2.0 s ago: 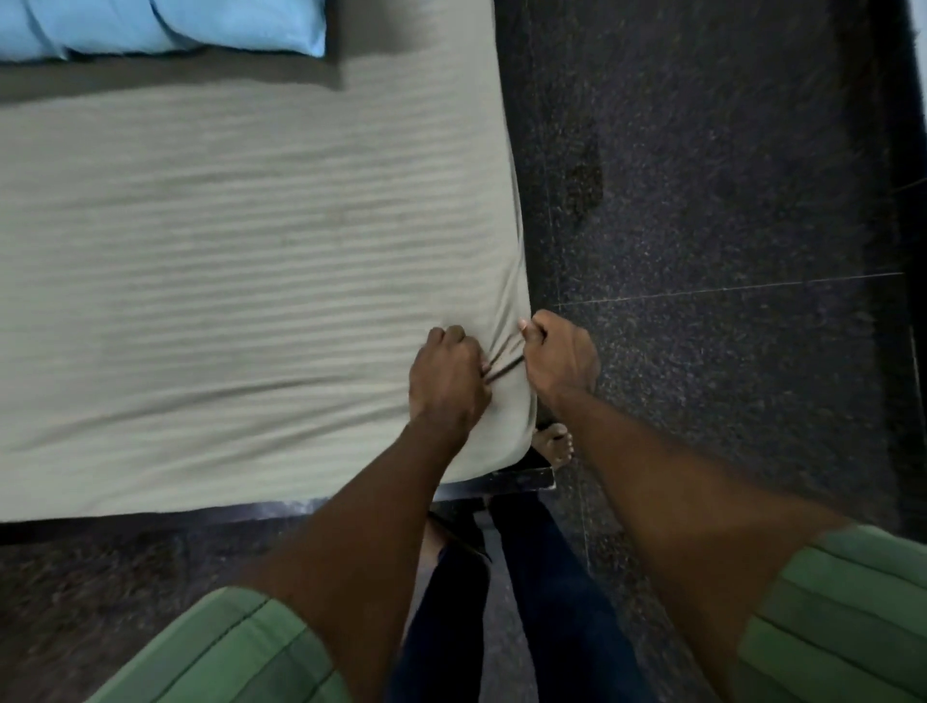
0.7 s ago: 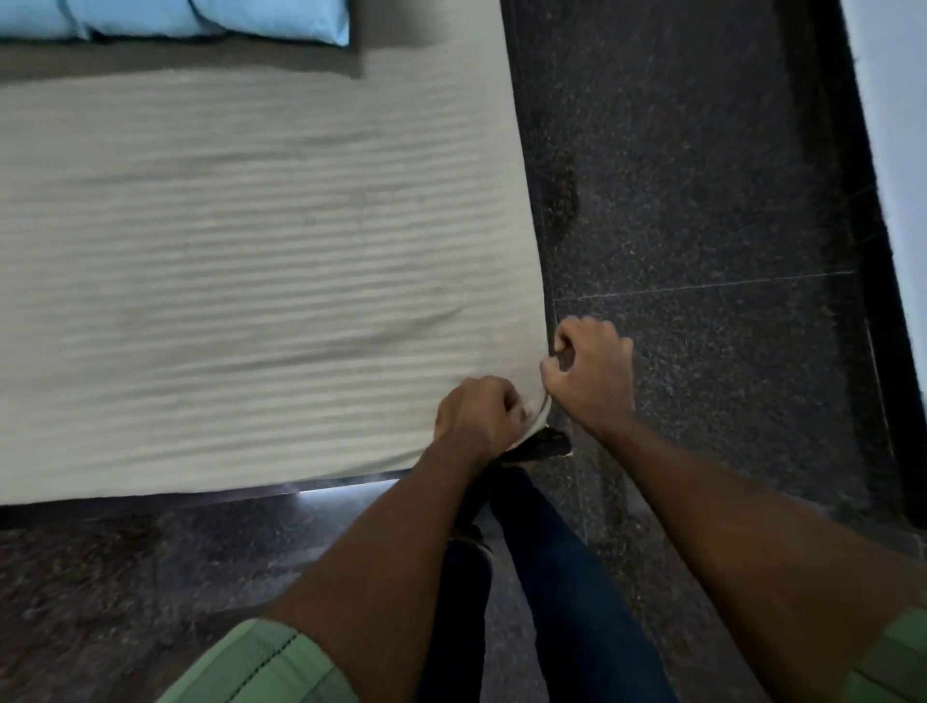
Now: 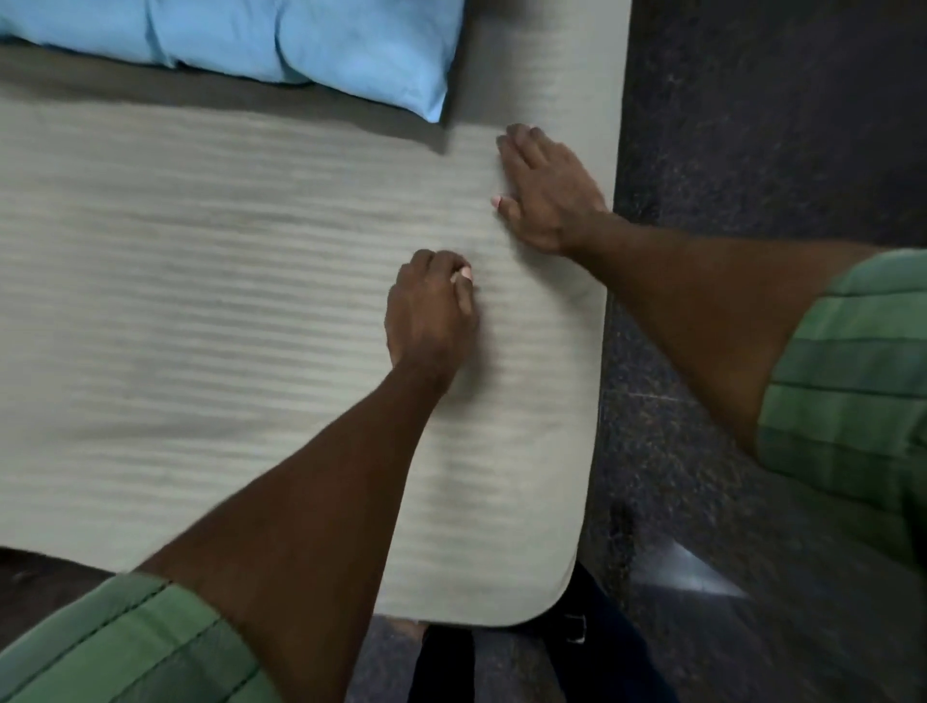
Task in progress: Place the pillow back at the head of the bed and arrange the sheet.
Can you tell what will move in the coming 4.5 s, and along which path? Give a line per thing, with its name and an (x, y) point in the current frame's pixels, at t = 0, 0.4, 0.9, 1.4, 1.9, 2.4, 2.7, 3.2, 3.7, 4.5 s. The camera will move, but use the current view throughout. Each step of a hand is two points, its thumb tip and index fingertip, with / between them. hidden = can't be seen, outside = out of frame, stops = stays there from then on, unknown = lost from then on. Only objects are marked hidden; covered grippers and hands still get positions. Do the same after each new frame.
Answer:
beige striped bed sheet: (275, 275) (264, 243) (244, 227) (217, 245) (189, 229) (152, 208) (112, 208) (46, 231) (33, 276) outside
left hand: (458, 276)/(462, 275) (371, 265)/(374, 263) (216, 255)/(224, 256) (66, 269)/(56, 251) outside outside outside outside outside outside
right hand: (500, 203)/(510, 148) (393, 379)/(381, 347) (219, 395)/(217, 361) (101, 346)/(87, 285) (31, 269)/(43, 202) outside outside outside outside outside

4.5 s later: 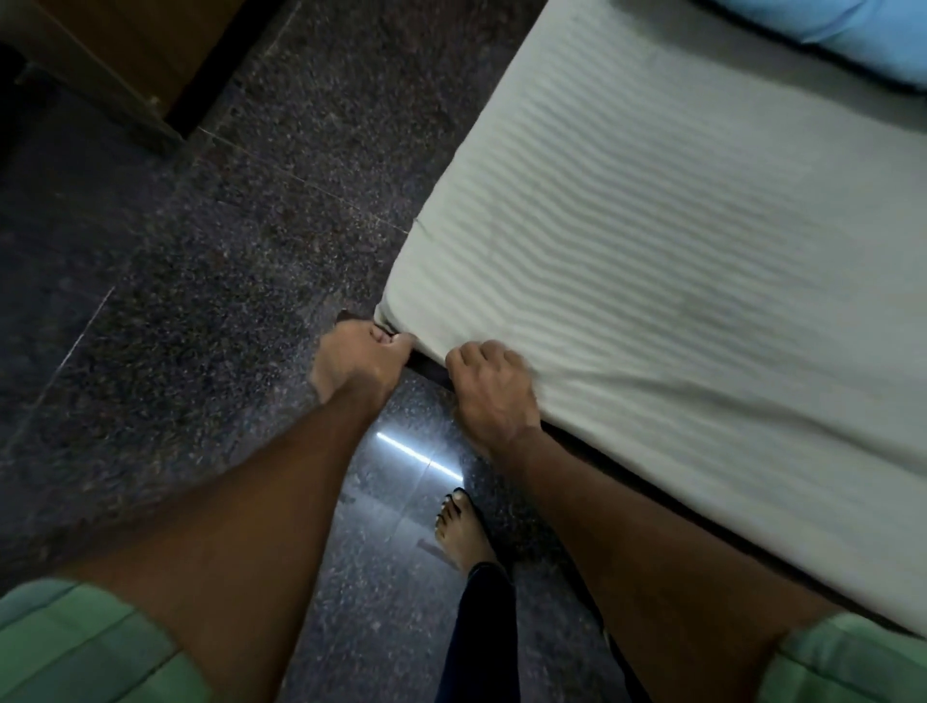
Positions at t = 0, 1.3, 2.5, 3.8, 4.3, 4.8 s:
beige striped bed sheet: (724, 232) (819, 286) outside outside (895, 378) (850, 369)
left hand: (407, 335)/(388, 349) (789, 515)/(770, 460) (923, 593)/(926, 582) outside (865, 584)/(878, 560) (836, 563)/(893, 509)
right hand: (471, 388)/(466, 375) (785, 518)/(817, 482) outside outside (909, 603)/outside (888, 582)/outside

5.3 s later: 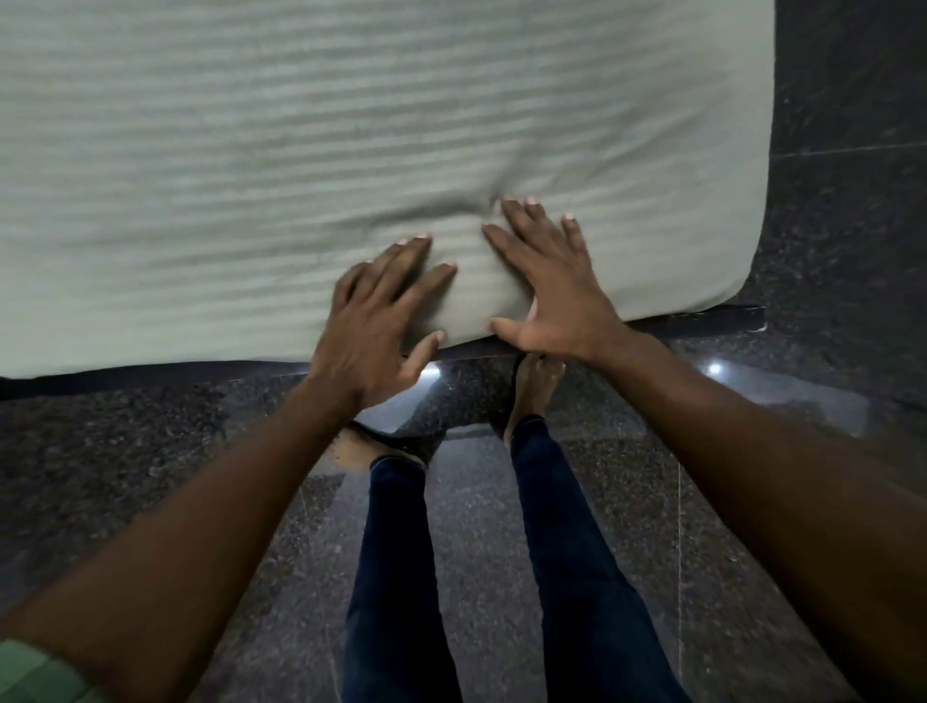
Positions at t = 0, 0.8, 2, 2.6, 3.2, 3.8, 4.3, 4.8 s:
beige striped bed sheet: (377, 145) (301, 144) (215, 153) (120, 105) (14, 63) outside stops
left hand: (442, 335)/(443, 260) (386, 346)/(407, 271) (168, 372)/(139, 290) (5, 322)/(11, 309) outside/(12, 273) outside unknown
right hand: (493, 325)/(496, 214) (446, 328)/(428, 236) (252, 349)/(226, 246) (37, 370)/(43, 333) outside outside unknown

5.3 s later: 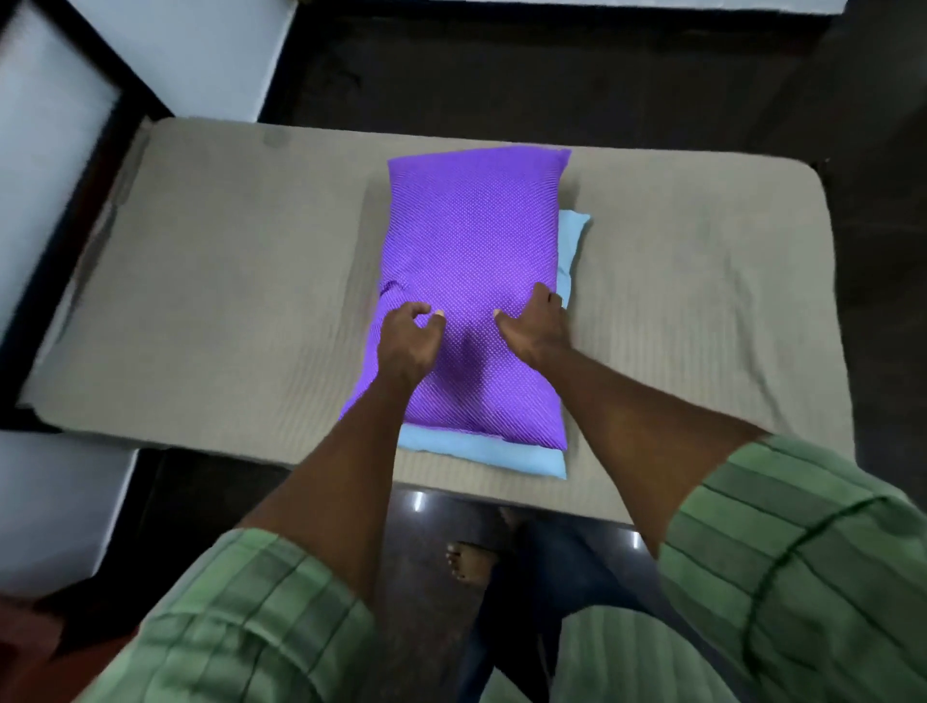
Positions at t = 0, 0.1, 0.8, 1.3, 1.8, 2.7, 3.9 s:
purple dotted pillow: (466, 297) (466, 297) (486, 306) (442, 296) (207, 288) (69, 285) (150, 172)
light blue pillow: (485, 449) (485, 449) (466, 464) hidden hidden (69, 446) (101, 314)
left hand: (443, 314)/(432, 318) (436, 297)/(422, 302) (465, 305)/(418, 301) (414, 292)/(392, 290) (165, 282)/(149, 267) (22, 271)/outside (129, 165)/(128, 143)
right hand: (493, 309)/(539, 286) (472, 287)/(536, 268) (506, 309)/(561, 326) (460, 289)/(515, 302) (207, 282)/(288, 287) (68, 279)/(145, 285) (128, 175)/(161, 155)

